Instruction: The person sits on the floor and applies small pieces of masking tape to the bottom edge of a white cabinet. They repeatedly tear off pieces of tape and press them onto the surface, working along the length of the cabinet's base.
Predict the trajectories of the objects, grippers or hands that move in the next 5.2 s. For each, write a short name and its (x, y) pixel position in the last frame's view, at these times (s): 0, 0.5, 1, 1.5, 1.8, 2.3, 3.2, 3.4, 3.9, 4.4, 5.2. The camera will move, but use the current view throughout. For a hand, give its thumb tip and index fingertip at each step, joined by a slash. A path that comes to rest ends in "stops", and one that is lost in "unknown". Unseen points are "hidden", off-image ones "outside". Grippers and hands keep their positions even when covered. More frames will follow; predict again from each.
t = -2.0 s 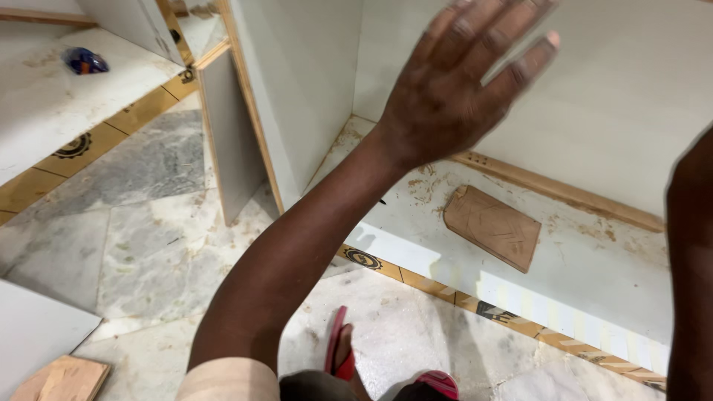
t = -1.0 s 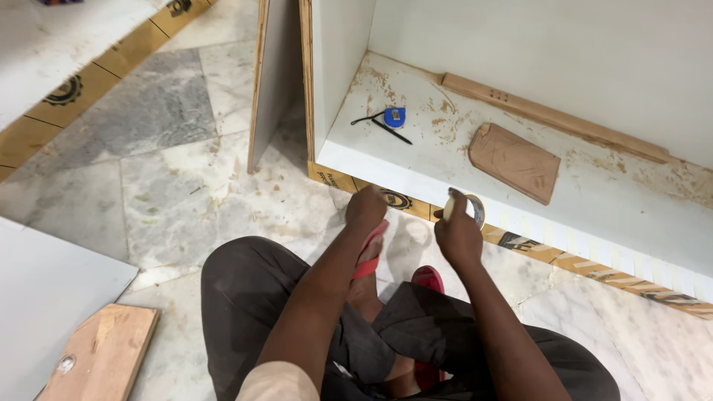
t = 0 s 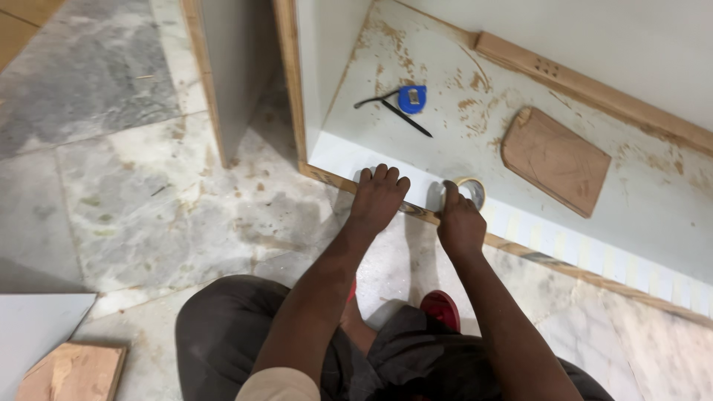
roll of masking tape: (466, 193) (463, 196) (466, 199) (468, 199) (469, 199) (466, 198) (468, 201) (469, 201) (473, 204) (446, 207) (343, 215)
left hand: (393, 190)/(393, 190) (341, 163)/(318, 167) (338, 166)/(310, 169) (316, 163)/(302, 165) (309, 166)/(306, 172) (326, 169)/(306, 172) (318, 160)/(309, 168) (331, 169)/(317, 175) (338, 180)/(316, 172) (319, 176)/(316, 172) (317, 183)/(317, 195)
right hand: (437, 213)/(449, 184) (436, 213)/(448, 185) (436, 212)/(451, 187) (440, 213)/(455, 188) (439, 214)/(454, 188) (438, 213)/(449, 189) (440, 212)/(451, 187) (441, 212)/(451, 187) (442, 218)/(458, 190) (429, 217)/(457, 188) (327, 227)/(351, 195)

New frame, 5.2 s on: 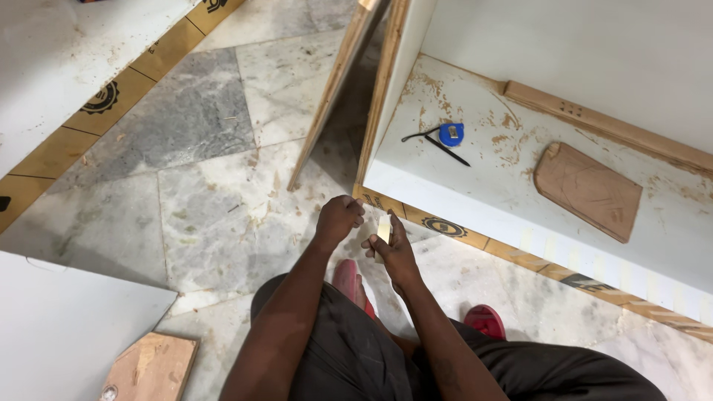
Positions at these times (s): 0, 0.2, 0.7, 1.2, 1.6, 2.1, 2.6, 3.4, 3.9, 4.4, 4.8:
roll of masking tape: (384, 228) (375, 228) (356, 222) (345, 205) (349, 196) (357, 207) (367, 212) (360, 236) (357, 250) (360, 243) (390, 257)
strip of masking tape: hidden hidden hidden hidden hidden hidden hidden hidden (346, 236) (345, 230) (319, 201)
left hand: (362, 202)/(361, 213) (364, 208)/(360, 213) (359, 212)/(357, 212) (348, 183)/(347, 184) (365, 187)/(363, 173) (353, 195)/(352, 189) (350, 192)/(341, 187) (332, 204)/(327, 202) (331, 244)/(334, 237) (330, 238)/(328, 237) (310, 203)/(301, 203)
right hand: (371, 237)/(391, 213) (364, 236)/(390, 209) (347, 227)/(371, 201) (333, 215)/(345, 219) (336, 211)/(349, 212) (347, 214)/(360, 215) (357, 213)/(372, 208) (369, 227)/(367, 225) (366, 224)/(360, 223) (369, 221)/(363, 221) (383, 265)/(394, 247)

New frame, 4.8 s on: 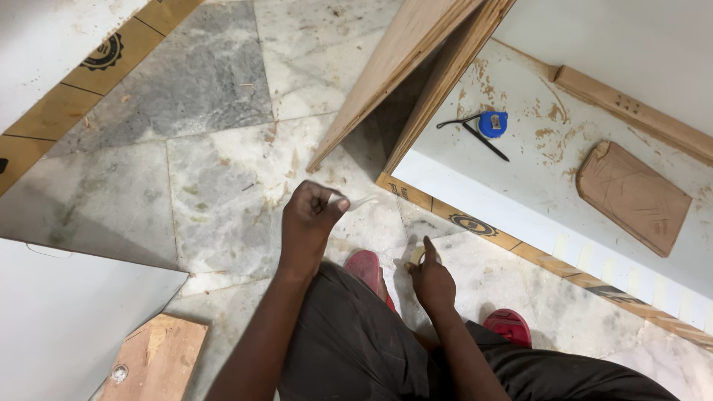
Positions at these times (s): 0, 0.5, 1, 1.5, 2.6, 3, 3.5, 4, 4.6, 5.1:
strip of masking tape: (356, 202) (370, 201) (372, 205) (375, 179) (380, 177) (378, 175) (376, 176) (385, 182) (388, 182) (381, 181)
left hand: (345, 203)/(335, 201) (360, 197)/(353, 191) (361, 197)/(356, 191) (368, 173)/(363, 168) (366, 172)/(360, 163) (366, 171)/(359, 160) (367, 172)/(359, 160) (386, 168)/(380, 153) (389, 149)/(388, 142) (378, 165)/(375, 167)
right hand: (409, 263)/(422, 244) (392, 218)/(394, 205) (387, 213)/(387, 208) (393, 193)/(398, 192) (395, 187)/(408, 196) (383, 188)/(401, 167) (379, 181)/(398, 155) stops

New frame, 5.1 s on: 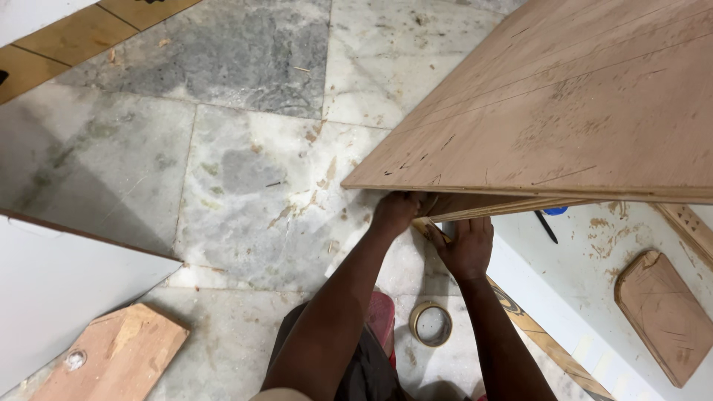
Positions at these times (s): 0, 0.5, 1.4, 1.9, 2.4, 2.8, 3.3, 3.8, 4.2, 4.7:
roll of masking tape: (430, 323) (430, 323) (430, 323) (431, 338) (466, 355) outside outside outside outside outside
left hand: (421, 201)/(414, 200) (441, 185)/(437, 190) (447, 188)/(446, 174) (409, 191)/(402, 193) (443, 330)/(438, 326) outside outside outside outside outside
right hand: (429, 225)/(454, 203) (427, 227)/(452, 202) (429, 226)/(455, 202) (430, 323)/(443, 302) (474, 364)/(471, 359) outside outside outside outside outside

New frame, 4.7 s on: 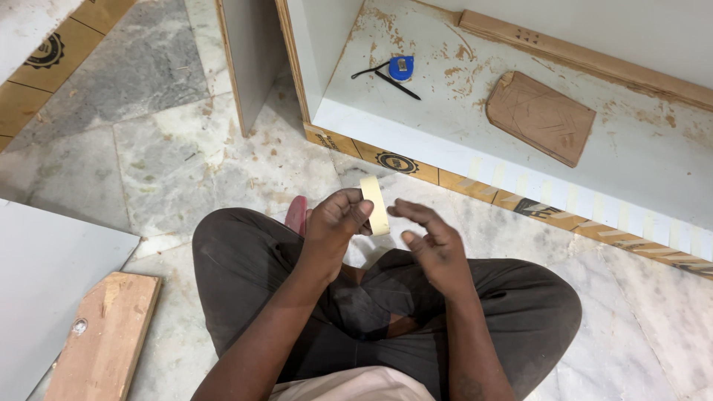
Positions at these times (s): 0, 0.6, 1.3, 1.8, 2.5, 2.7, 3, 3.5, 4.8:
roll of masking tape: (373, 206) (389, 205) (391, 205) (396, 205) (421, 208) (415, 210) (411, 209) (405, 207) (384, 216)
left hand: (369, 204)/(373, 200) (358, 202)/(351, 179) (346, 201)/(351, 203) (355, 205)/(354, 204) (391, 233)/(364, 223) (394, 236)/(369, 222) (392, 234)/(367, 221) (385, 203)/(380, 179) (363, 203)/(348, 202)
right hand: (401, 235)/(397, 210) (387, 236)/(387, 224) (387, 235)/(389, 223) (391, 231)/(392, 222) (405, 232)/(422, 208) (399, 234)/(416, 211) (398, 233)/(411, 214) (385, 235)/(399, 219) (384, 223)/(381, 211)

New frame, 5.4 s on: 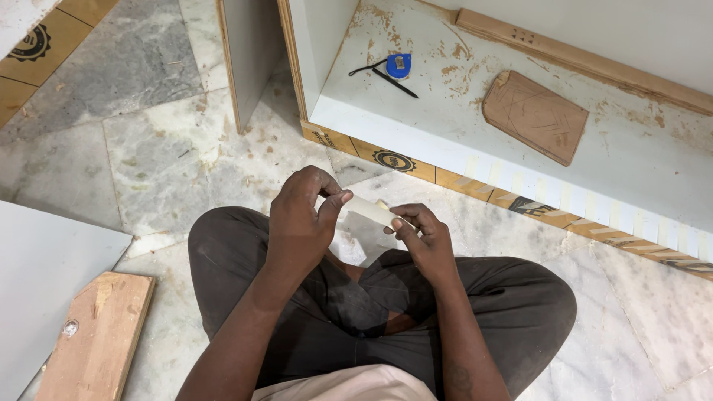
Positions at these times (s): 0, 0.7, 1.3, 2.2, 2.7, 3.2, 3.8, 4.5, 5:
roll of masking tape: (392, 218) (390, 231) (368, 241) stops
strip of masking tape: hidden (399, 244) (337, 208) (342, 203) (315, 178) (313, 165) (326, 153) (326, 148) (335, 151)
left hand: (352, 193)/(334, 196) (366, 251)/(365, 248) (322, 199)/(309, 200) (326, 204)/(312, 205) (288, 166)/(273, 160) (294, 159)/(291, 144) (309, 147)/(309, 139) (305, 135)/(305, 129) (319, 128)/(316, 120)
right hand: (394, 220)/(391, 212) (406, 211)/(401, 207) (391, 200)/(381, 186) (356, 197)/(354, 182) (345, 192)/(346, 184) (334, 172)/(338, 172) (344, 161)/(350, 161) stops

